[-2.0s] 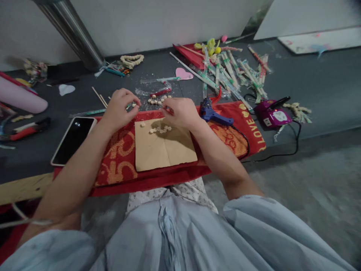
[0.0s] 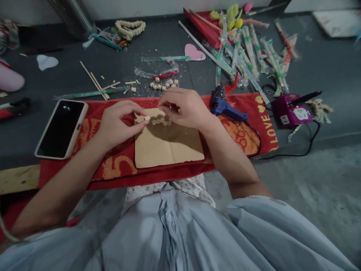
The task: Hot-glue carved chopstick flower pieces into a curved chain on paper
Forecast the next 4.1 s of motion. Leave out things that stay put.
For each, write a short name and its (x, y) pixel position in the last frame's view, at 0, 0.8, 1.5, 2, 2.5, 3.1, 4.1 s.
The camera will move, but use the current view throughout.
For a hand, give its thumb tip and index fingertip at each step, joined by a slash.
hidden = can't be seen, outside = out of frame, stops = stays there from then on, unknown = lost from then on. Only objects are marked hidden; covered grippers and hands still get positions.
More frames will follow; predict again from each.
chain of glued wooden flowers: (162, 122) (162, 122) (162, 122) (171, 119) (175, 120) stops
small carved wooden flower piece: (147, 118) (166, 100) (179, 102) hidden hidden hidden hidden
left hand: (148, 119)/(145, 119) (172, 99)/(164, 97) (171, 103)/(177, 101) (167, 115)/(165, 122) (169, 121)/(171, 122) (170, 123)/(170, 129) (168, 125)/(171, 128)
right hand: (162, 105)/(157, 110) (161, 100)/(164, 100) (174, 105)/(177, 103) (186, 121)/(176, 119) (184, 120)/(183, 124) (182, 119)/(182, 123) (183, 116)/(180, 124)

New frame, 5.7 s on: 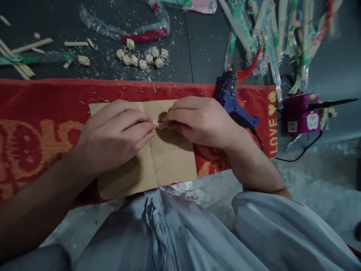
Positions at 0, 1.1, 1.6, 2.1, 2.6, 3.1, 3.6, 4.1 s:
chain of glued wooden flowers: (159, 125) (156, 125) (145, 127) stops
left hand: (149, 129)/(153, 131) (146, 125)/(150, 130) (107, 104)/(124, 118) (112, 106)/(127, 120) (101, 110)/(123, 115) (98, 113)/(122, 113) stops

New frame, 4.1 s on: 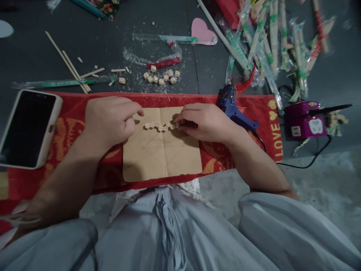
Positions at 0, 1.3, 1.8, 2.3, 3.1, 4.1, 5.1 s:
left hand: (127, 116)/(142, 117) (128, 116)/(142, 117) (128, 117)/(141, 118) (132, 117)/(141, 119) (132, 117)/(142, 119) (132, 119)/(145, 121) (137, 121)/(151, 119)

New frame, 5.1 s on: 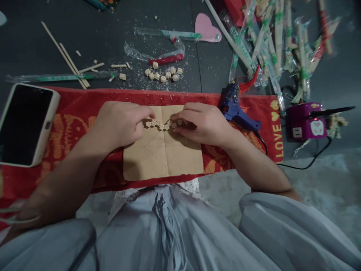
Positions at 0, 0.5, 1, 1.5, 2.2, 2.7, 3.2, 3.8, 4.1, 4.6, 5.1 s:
chain of glued wooden flowers: (162, 126) (162, 126) (162, 126) (162, 127) (162, 120) (167, 116) (167, 121) (163, 116) stops
left hand: (137, 119)/(152, 117) (150, 125)/(151, 121) (152, 125)/(150, 123) (152, 123)/(150, 126) (156, 117)/(158, 117) (162, 112)/(158, 112) (180, 131)/(167, 118) (181, 126)/(167, 121) (179, 125)/(166, 122) (179, 127)/(167, 125) (181, 128)/(168, 123)
right hand: (175, 127)/(170, 122) (173, 128)/(169, 122) (173, 129)/(169, 124) (173, 129)/(169, 124) (173, 122)/(172, 117) (178, 119)/(178, 115) (176, 119)/(179, 117) (173, 119)/(174, 115) (177, 112)/(175, 113) (167, 113)/(176, 119) (167, 120)/(176, 121)

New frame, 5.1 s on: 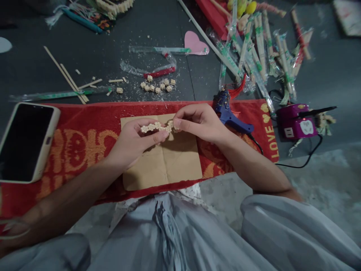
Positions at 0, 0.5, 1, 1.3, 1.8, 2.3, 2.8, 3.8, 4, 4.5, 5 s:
chain of glued wooden flowers: (160, 126) (159, 126) (157, 124) (157, 123) (156, 125) (155, 124) (156, 126) (158, 121) (158, 120) (158, 120) (154, 119)
left hand: (177, 136)/(165, 132) (175, 135)/(164, 132) (178, 128)/(165, 132) (173, 126)/(163, 131) (172, 129)/(161, 135) (170, 130)/(159, 133) (172, 133)/(162, 135) (175, 131)/(163, 132) (174, 129)/(162, 130) (173, 128)/(159, 132) (174, 126)/(162, 127)
right hand: (162, 130)/(172, 129) (163, 129)/(172, 128) (158, 128)/(167, 125) (160, 125)/(163, 124) (158, 130)/(164, 128) (159, 130)/(163, 128) (161, 134)/(162, 130) (164, 125)/(168, 124) (164, 126)/(169, 124) (163, 128)/(169, 124) (162, 126)/(164, 123)

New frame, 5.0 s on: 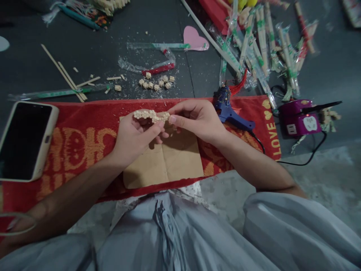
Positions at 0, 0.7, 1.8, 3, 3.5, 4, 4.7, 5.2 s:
left hand: (173, 123)/(161, 124) (167, 125)/(160, 129) (160, 127)/(156, 124) (173, 120)/(163, 127) (174, 119)/(160, 125) (174, 118)/(161, 126) (176, 121)/(162, 130) (175, 122)/(162, 130)
right hand: (160, 122)/(163, 121) (156, 130)/(161, 124) (160, 127)/(159, 125) (163, 122)/(159, 120) (165, 128)/(159, 116) (168, 126)/(160, 118) (172, 128)/(163, 123) (172, 130)/(165, 121)

